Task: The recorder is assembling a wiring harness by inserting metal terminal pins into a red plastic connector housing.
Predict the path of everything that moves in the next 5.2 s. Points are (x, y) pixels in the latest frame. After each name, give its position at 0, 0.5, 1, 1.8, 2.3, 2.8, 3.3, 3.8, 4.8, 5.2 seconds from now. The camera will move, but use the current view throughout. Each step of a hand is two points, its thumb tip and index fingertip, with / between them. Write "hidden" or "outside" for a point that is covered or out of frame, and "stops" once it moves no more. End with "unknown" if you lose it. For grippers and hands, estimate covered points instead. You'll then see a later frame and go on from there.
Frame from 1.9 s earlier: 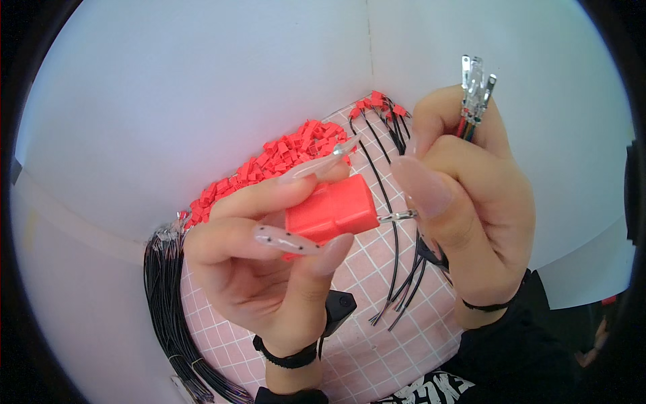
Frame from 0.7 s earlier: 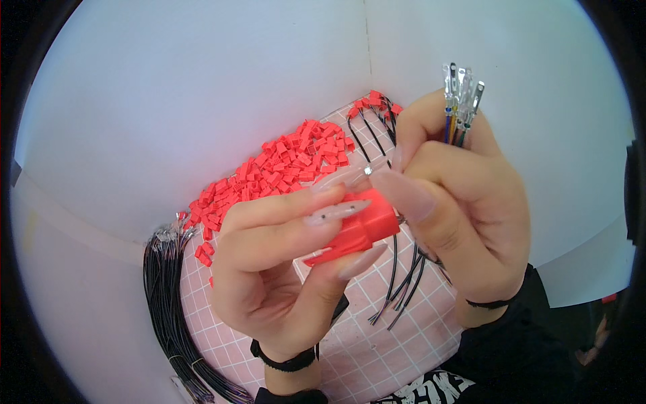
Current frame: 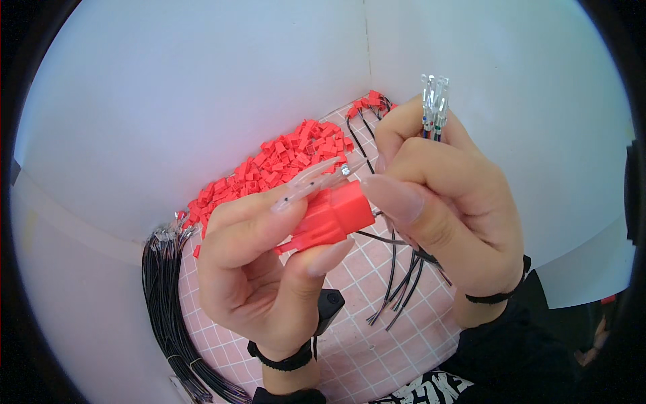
red connector housing: (331, 215) (302, 209) (283, 205) (287, 252) (309, 246) (319, 245) (296, 241) (265, 239) (319, 226) (330, 219)
multi-wire cable with metal terminal pins: (432, 131) (406, 203) (389, 210) (374, 242) (377, 241) (383, 237) (365, 238) (321, 221) (390, 178) (401, 184)
left hand: (336, 271)/(283, 201) (298, 241)/(260, 188) (234, 225)/(226, 164) (333, 226)/(304, 197) (360, 218)/(339, 220) (365, 216)/(347, 214) (335, 212)/(322, 209) (302, 200)/(289, 196) (288, 220)/(261, 131) (289, 216)/(269, 140)
right hand: (389, 210)/(388, 207) (428, 155)/(404, 104) (416, 133)/(401, 122) (354, 210)/(377, 193) (404, 132)/(380, 197) (369, 159)/(362, 168) (362, 219)/(376, 183) (349, 286)/(352, 252) (373, 235)/(383, 220) (392, 212)/(417, 216)

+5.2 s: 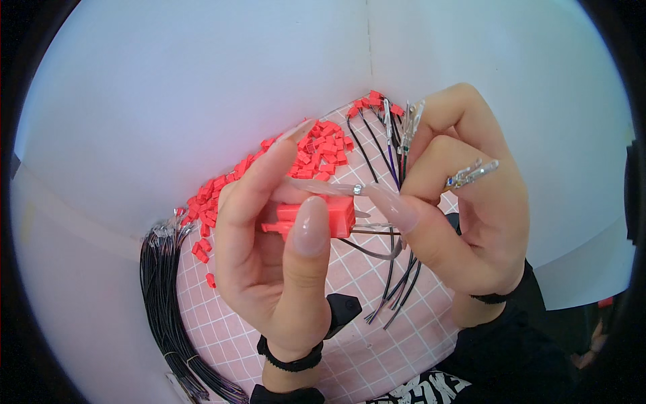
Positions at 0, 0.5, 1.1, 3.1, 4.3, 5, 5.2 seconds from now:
red connector housing: (329, 216) (326, 231) (337, 247) (344, 253) (340, 258) (328, 264) (333, 263)
multi-wire cable with metal terminal pins: (400, 182) (405, 187) (406, 204) (400, 195) (386, 249) (407, 197) (418, 194)
left hand: (289, 212)/(270, 137) (265, 231)/(296, 198) (283, 239)/(304, 218) (301, 210)/(307, 229) (308, 216)/(299, 241) (261, 191)/(339, 241) (242, 197)/(344, 255)
right hand: (391, 210)/(416, 214) (387, 234)/(422, 194) (390, 253)/(422, 208) (374, 250)/(407, 223) (380, 251)/(395, 233) (350, 277)/(398, 230) (364, 273)/(404, 231)

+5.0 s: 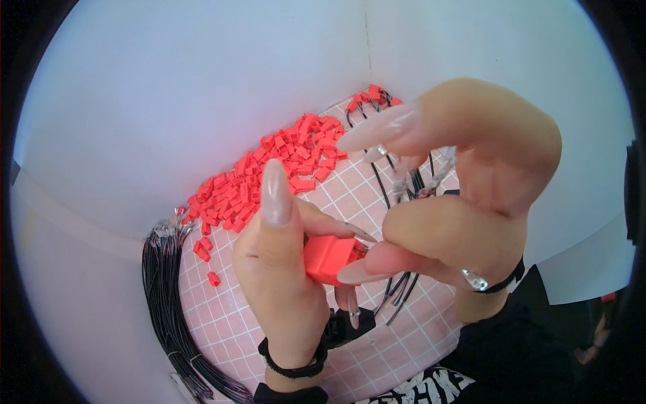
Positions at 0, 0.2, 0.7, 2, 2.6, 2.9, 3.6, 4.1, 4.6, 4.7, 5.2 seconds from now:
red connector housing: (330, 260) (336, 259) (335, 256) (327, 264) (326, 266) (334, 262) (316, 259) (304, 238) (308, 219) (308, 217) (290, 242)
multi-wire cable with metal terminal pins: (412, 190) (422, 187) (426, 197) (380, 274) (371, 281) (371, 274) (371, 273) (367, 231) (382, 231) (382, 228) (368, 245)
left hand: (261, 185)/(341, 236) (240, 192)/(347, 250) (272, 185)/(347, 245) (257, 187)/(332, 250) (260, 214)/(301, 190) (284, 213)/(280, 164) (236, 188)/(308, 245) (222, 185)/(290, 216) (243, 193)/(275, 184) (242, 199)/(273, 180) (236, 206)/(278, 172)
right hand: (353, 274)/(403, 224) (367, 269)/(408, 225) (359, 273)/(387, 228) (352, 276)/(372, 225) (325, 280)/(361, 228) (318, 267)/(362, 217) (338, 266)/(362, 217) (436, 235)/(384, 104) (408, 141)/(383, 135) (416, 133)/(389, 145) (416, 126)/(386, 174)

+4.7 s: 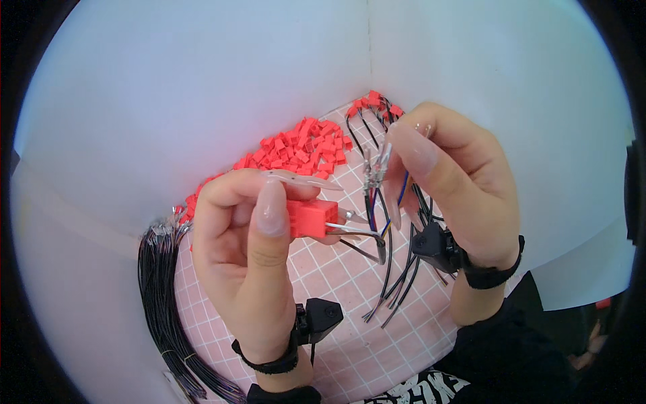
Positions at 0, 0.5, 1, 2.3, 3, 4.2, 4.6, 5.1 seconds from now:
red connector housing: (308, 218) (290, 242) (286, 244) (293, 246) (268, 243) (327, 254) (334, 262) (317, 260)
multi-wire cable with metal terminal pins: (380, 230) (365, 246) (377, 248) (353, 244) (329, 238) (384, 212) (403, 210) (379, 216)
left hand: (246, 199)/(275, 183) (240, 206)/(280, 175) (328, 203)/(327, 218) (337, 205)/(338, 222) (280, 190)/(297, 208) (273, 198)/(257, 169) (278, 211)/(241, 170) (268, 209)/(228, 168)
right hand: (413, 141)/(387, 152) (414, 134)/(383, 179) (428, 121)/(384, 157) (374, 251)/(380, 218) (353, 264)/(366, 247) (397, 239)/(369, 205) (397, 259)/(381, 225) (386, 262)/(380, 237)

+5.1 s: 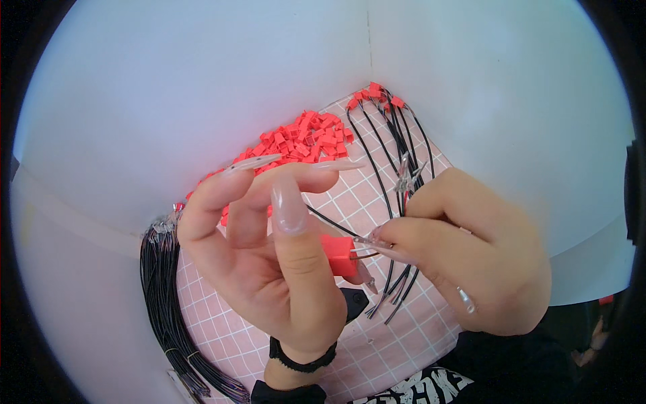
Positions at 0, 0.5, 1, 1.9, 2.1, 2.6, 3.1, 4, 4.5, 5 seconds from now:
red connector housing: (337, 256) (373, 262) (379, 259) (329, 262) (330, 260) (320, 262) (291, 239) (308, 224) (301, 213) (300, 212)
multi-wire cable with metal terminal pins: (402, 207) (430, 218) (408, 215) (368, 197) (358, 212) (358, 248) (369, 236) (358, 221) (348, 219) (334, 207)
left hand: (283, 198)/(238, 152) (319, 210)/(267, 138) (325, 205)/(282, 126) (253, 206)/(239, 137) (251, 200)/(236, 137) (237, 205)/(219, 133) (220, 187)/(224, 131) (244, 188)/(271, 131) (226, 173)/(263, 145) (229, 179)/(262, 140)
right hand: (407, 257)/(404, 230) (429, 271)/(425, 242) (413, 266)/(412, 243) (354, 267)/(385, 234) (349, 269)/(382, 241) (356, 276)/(377, 244) (406, 225)/(394, 210) (365, 265)/(369, 244) (341, 302)/(357, 271) (338, 235)/(352, 218)

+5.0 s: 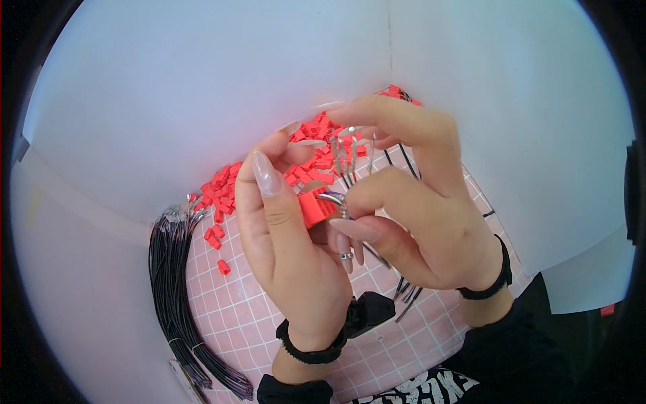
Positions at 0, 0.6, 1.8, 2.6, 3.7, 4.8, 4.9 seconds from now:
red connector housing: (315, 206) (321, 216) (350, 214) (320, 206) (367, 203) (368, 194) (370, 193)
multi-wire cable with metal terminal pins: (346, 202) (373, 208) (397, 183) (408, 208) (434, 223) (424, 238) (421, 239)
left hand: (251, 174)/(280, 140) (266, 182)/(267, 142) (313, 179)/(309, 127) (292, 191)/(228, 110) (386, 234)/(245, 108) (357, 210)/(269, 119) (359, 208)/(279, 116)
right hand: (349, 228)/(363, 212) (387, 239)/(399, 245) (365, 231)/(387, 222) (485, 118)/(425, 157) (440, 189)/(426, 157) (453, 234)/(454, 262) (449, 239)/(446, 265)

